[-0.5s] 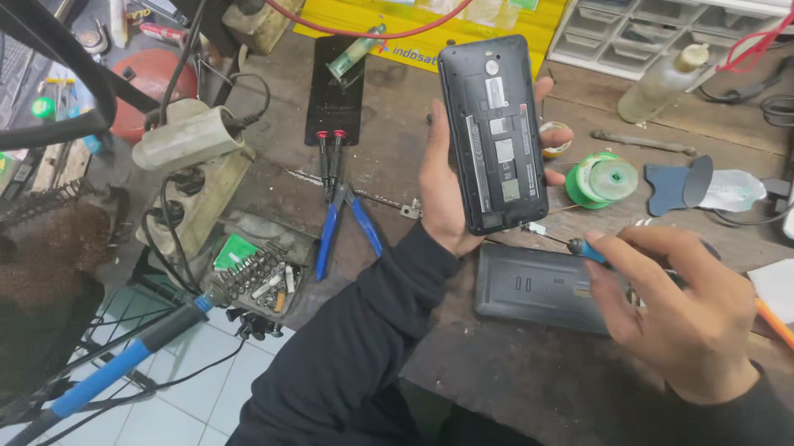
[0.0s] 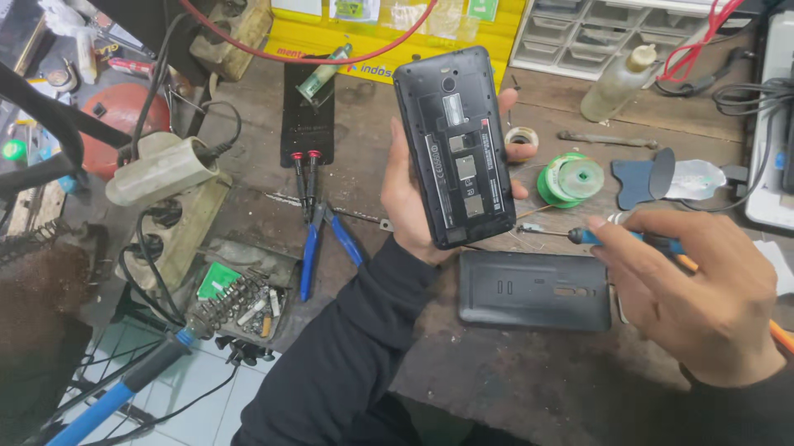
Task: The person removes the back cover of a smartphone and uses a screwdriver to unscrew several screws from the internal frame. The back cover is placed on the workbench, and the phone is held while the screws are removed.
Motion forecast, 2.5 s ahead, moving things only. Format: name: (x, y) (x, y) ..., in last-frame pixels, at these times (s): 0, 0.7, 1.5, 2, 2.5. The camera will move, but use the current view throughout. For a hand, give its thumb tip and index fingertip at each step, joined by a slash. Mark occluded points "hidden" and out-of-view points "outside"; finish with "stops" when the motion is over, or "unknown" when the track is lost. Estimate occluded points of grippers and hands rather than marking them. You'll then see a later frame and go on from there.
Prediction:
blue-handled precision screwdriver: (598, 237) (601, 262) (609, 264) (615, 273) (614, 266)
right hand: (606, 241)/(596, 224) (585, 277)/(574, 241) (536, 286)/(538, 274) (529, 283)/(538, 281) (552, 282)/(552, 252)

